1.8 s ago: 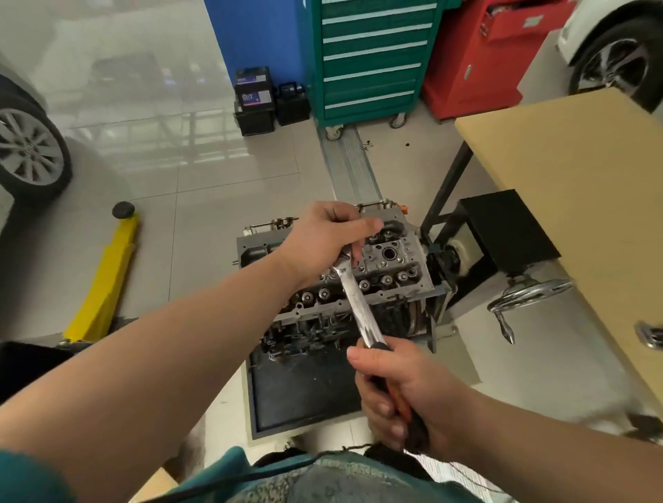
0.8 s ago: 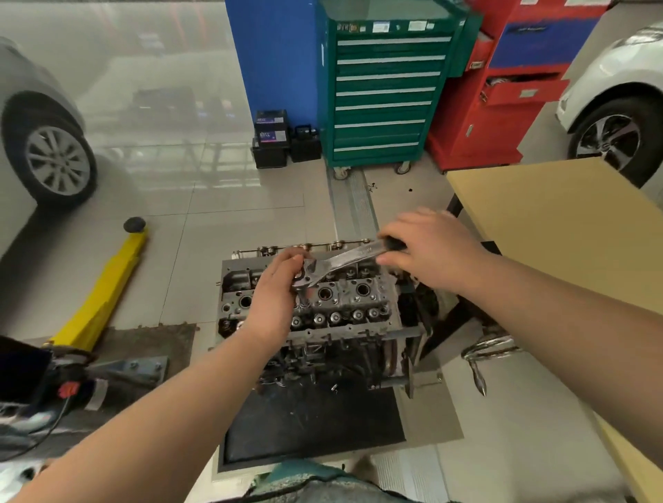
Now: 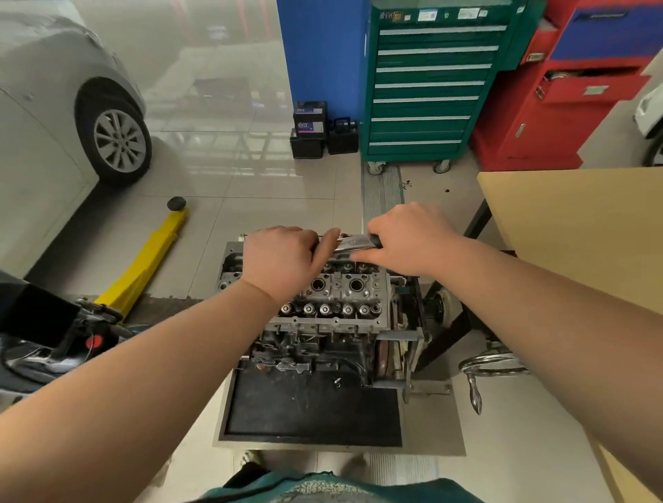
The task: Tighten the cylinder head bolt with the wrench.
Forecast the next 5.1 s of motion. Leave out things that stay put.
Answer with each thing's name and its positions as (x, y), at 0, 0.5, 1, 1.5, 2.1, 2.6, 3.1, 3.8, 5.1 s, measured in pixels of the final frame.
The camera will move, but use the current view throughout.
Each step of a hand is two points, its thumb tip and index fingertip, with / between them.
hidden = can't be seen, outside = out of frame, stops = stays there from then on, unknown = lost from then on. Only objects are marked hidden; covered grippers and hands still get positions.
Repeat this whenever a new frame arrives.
ratchet wrench with black and red handle: (363, 242) (361, 256) (341, 218) (298, 243) (300, 245) (282, 224) (303, 242) (307, 240) (294, 304)
left hand: (333, 229)/(300, 264) (320, 236)/(316, 245) (275, 256)/(282, 252) (239, 279)/(246, 273) (240, 276)/(247, 270) (239, 283)/(246, 279) (247, 275)/(255, 274) (276, 227)/(256, 257) (260, 279)/(245, 274)
right hand: (345, 254)/(386, 245) (358, 259)/(378, 261) (339, 226)/(359, 227) (296, 246)/(313, 251) (298, 251)/(307, 249) (280, 228)/(286, 221) (307, 245)/(328, 245) (302, 258)/(318, 252) (291, 338)/(291, 330)

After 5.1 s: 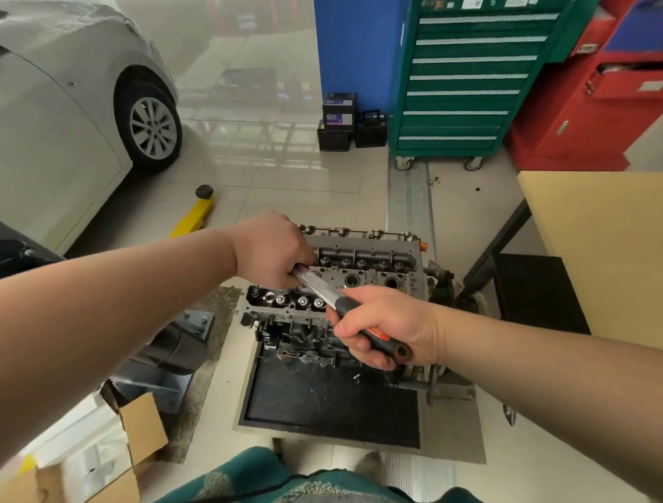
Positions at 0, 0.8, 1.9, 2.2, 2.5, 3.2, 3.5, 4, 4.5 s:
ratchet wrench with black and red handle: (337, 300) (294, 326) (338, 286) (347, 250) (353, 272) (343, 260) (346, 256) (286, 228) (286, 233)
left hand: (300, 272)/(286, 266) (279, 283)/(270, 273) (294, 264)/(289, 262) (302, 248)/(287, 253) (308, 263)/(293, 263) (297, 283)/(308, 254) (277, 280)/(283, 274) (231, 249)/(237, 243) (228, 260)/(228, 256)
right hand: (336, 334)/(336, 326) (272, 359)/(278, 348) (340, 317)/(332, 311) (362, 269)/(343, 261) (363, 297)/(370, 302) (358, 274)/(341, 260) (253, 267)/(260, 235) (205, 231)/(214, 220) (204, 249)/(212, 238)

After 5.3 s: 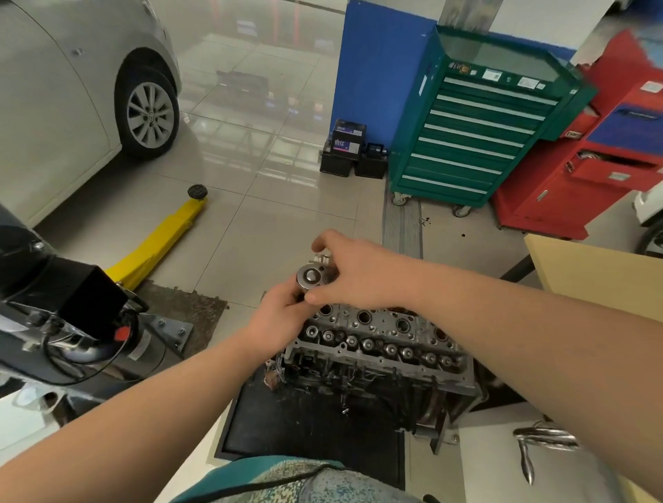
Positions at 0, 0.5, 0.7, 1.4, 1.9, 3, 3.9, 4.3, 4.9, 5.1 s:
ratchet wrench with black and red handle: (388, 287) (355, 356) (375, 253) (364, 338) (368, 325) (353, 234) (354, 232) (361, 248) (368, 246) (375, 309)
left hand: (319, 297)/(328, 290) (315, 306)/(319, 302) (337, 291)/(345, 281) (321, 295)/(330, 300) (323, 293)/(324, 298) (331, 291)/(334, 293) (335, 285)/(337, 288) (325, 292)/(332, 297) (331, 287)/(338, 287) (321, 292)/(323, 299)
right hand: (301, 296)/(310, 252) (308, 315)/(307, 288) (345, 278)/(312, 252) (321, 315)/(334, 316) (343, 307)/(345, 311) (350, 254)/(338, 256) (350, 250)/(333, 251) (339, 266)/(329, 263) (347, 265)/(342, 261) (353, 295)/(351, 291)

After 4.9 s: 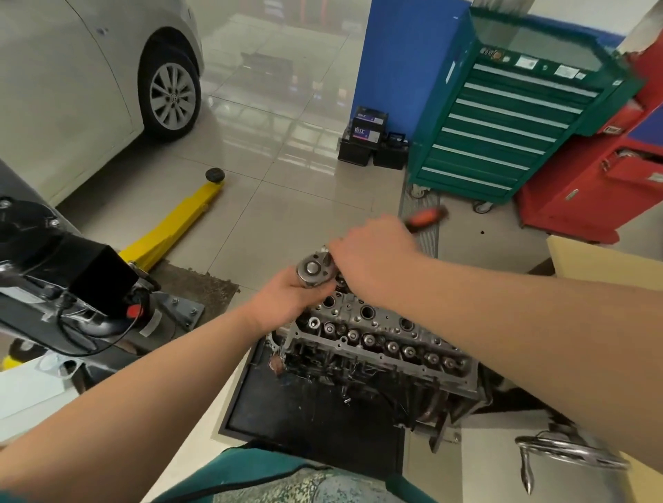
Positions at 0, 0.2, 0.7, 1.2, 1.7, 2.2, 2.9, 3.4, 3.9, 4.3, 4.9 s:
ratchet wrench with black and red handle: (373, 242) (376, 307) (371, 268) (358, 233) (347, 224) (359, 228) (367, 315) (379, 269) (364, 238) (373, 243) (379, 246)
left hand: (332, 281)/(340, 281) (323, 285)/(325, 292) (323, 279)/(328, 284) (337, 276)/(341, 276) (337, 280)/(334, 283) (338, 282)/(337, 289) (318, 289)/(327, 293) (336, 275)/(341, 276) (331, 279)/(333, 278) (335, 280)/(333, 283) (333, 279)/(326, 293)
right hand: (349, 260)/(345, 256) (353, 291)/(352, 287) (346, 268)/(341, 270) (351, 249)/(337, 252) (349, 242)/(332, 247) (349, 245)/(346, 247) (338, 292)/(346, 300) (350, 264)/(347, 267) (345, 251)/(343, 254) (352, 247)/(351, 257) (352, 260)/(354, 263)

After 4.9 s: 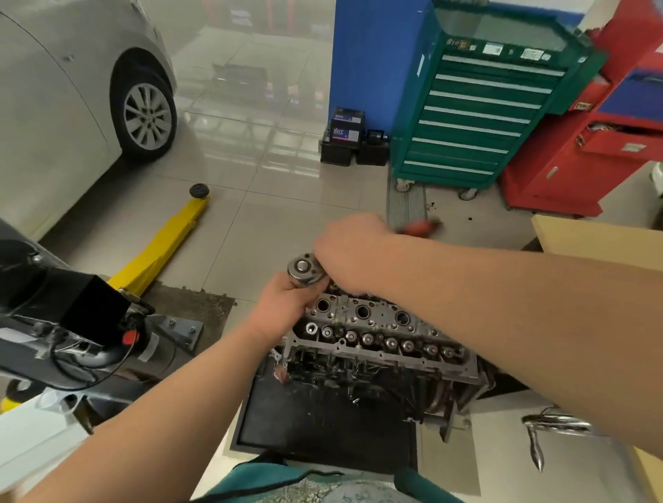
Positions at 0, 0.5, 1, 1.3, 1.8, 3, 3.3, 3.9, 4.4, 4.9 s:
ratchet wrench with black and red handle: (365, 247) (371, 280) (366, 305) (357, 242) (366, 253) (345, 232) (368, 317) (369, 283) (360, 253) (350, 242)
left hand: (324, 284)/(318, 299) (319, 286)/(328, 289) (310, 290)/(314, 296) (317, 277)/(318, 285) (320, 276)/(325, 277) (331, 284)/(334, 282) (317, 296)/(313, 300) (319, 285)/(323, 287) stops
right hand: (340, 263)/(342, 266) (344, 291)/(345, 296) (336, 295)/(341, 299) (329, 257)/(327, 256) (332, 269)/(329, 262) (338, 259)/(324, 254) (341, 313)/(339, 307) (339, 288)/(330, 279) (342, 262)/(331, 263) (340, 256)/(327, 252)

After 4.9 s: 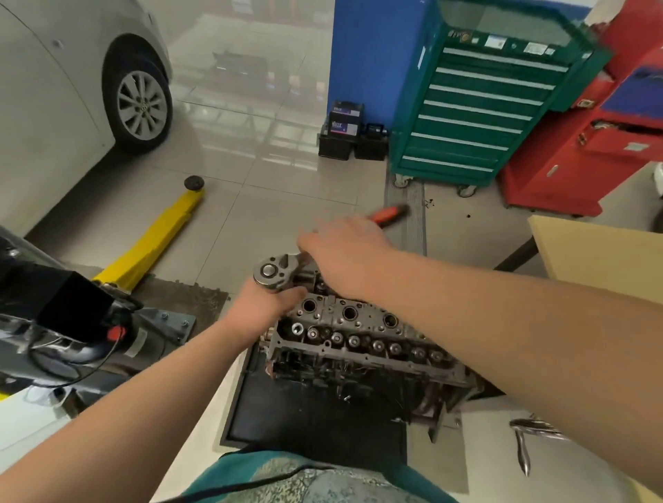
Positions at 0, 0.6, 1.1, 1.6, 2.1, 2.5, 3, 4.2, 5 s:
ratchet wrench with black and red handle: (334, 243) (351, 271) (347, 318) (329, 350) (343, 319) (333, 344) (359, 312) (336, 342) (359, 272)
left hand: (306, 290)/(308, 286) (303, 291)/(302, 290) (300, 297)/(296, 298) (297, 295)/(297, 302) (296, 293)/(296, 298) (288, 302)/(288, 304) (303, 294)/(301, 301) (290, 296)/(290, 297) (308, 293)/(307, 300)
right hand: (321, 258)/(309, 253) (323, 288)/(326, 279) (325, 313)/(325, 310) (313, 347)/(319, 336) (333, 316)/(324, 311) (317, 335)/(316, 318) (338, 302)/(338, 296) (320, 336)/(326, 322) (336, 281)/(336, 285)

